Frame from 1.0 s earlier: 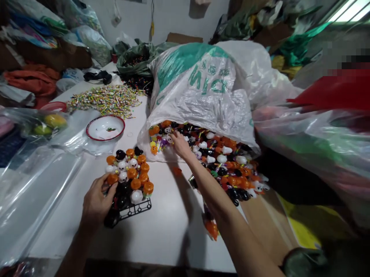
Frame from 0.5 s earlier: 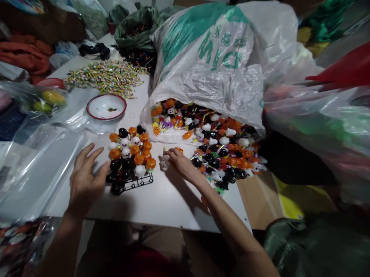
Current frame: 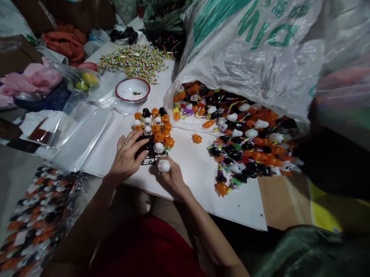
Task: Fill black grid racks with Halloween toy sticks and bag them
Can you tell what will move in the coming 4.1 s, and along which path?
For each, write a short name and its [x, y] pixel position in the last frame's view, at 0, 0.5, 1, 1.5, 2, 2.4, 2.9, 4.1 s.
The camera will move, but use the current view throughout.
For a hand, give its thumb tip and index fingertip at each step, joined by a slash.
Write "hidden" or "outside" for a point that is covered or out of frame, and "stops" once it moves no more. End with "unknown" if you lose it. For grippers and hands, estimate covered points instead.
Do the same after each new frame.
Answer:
white skull toy stick: [164, 165] [153, 161] [152, 159] [153, 158] [160, 158] [158, 155] stops
black-headed toy stick: hidden hidden hidden hidden [230, 160] [171, 158] [164, 158] [162, 154]
left hand: [146, 149]/[149, 140] [157, 163]/[156, 147] [154, 161]/[155, 152] [155, 161]/[154, 152] [155, 160]/[157, 153] [162, 156]/[162, 147] [169, 155]/[169, 149] [155, 178]/[158, 170]
right hand: [162, 169]/[161, 165] [152, 164]/[150, 162] [151, 161]/[150, 156] [151, 161]/[149, 156] [225, 161]/[224, 160] [172, 159]/[171, 160] [161, 159]/[158, 153] [179, 161]/[179, 158]

